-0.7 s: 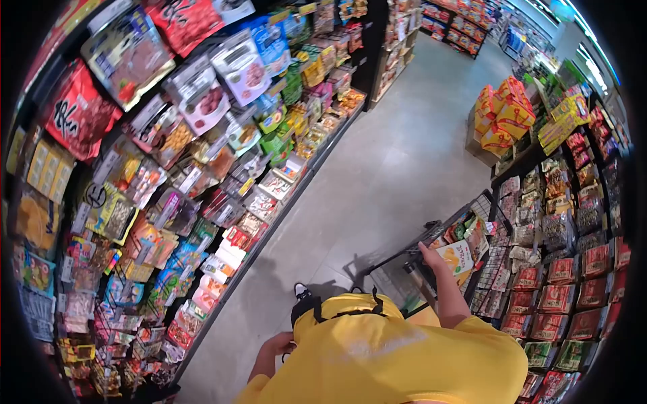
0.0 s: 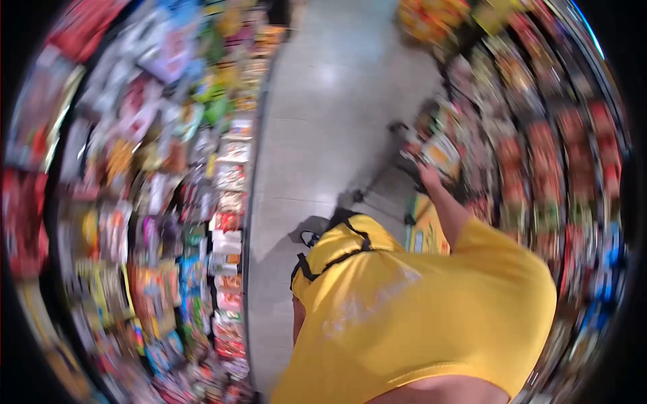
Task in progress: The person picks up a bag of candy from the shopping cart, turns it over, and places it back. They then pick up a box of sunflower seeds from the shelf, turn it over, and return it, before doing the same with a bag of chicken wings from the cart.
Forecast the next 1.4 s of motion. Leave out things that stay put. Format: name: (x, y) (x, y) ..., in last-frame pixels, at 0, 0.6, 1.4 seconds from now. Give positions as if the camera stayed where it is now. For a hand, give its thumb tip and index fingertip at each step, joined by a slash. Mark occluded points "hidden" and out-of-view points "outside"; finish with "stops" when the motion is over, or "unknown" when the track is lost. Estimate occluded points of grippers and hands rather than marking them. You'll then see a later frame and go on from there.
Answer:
black wire shopping cart: (437, 160) (452, 154) (456, 150)
right hand: (417, 162)/(420, 163) (419, 200)/(421, 196) (420, 201)/(426, 194)

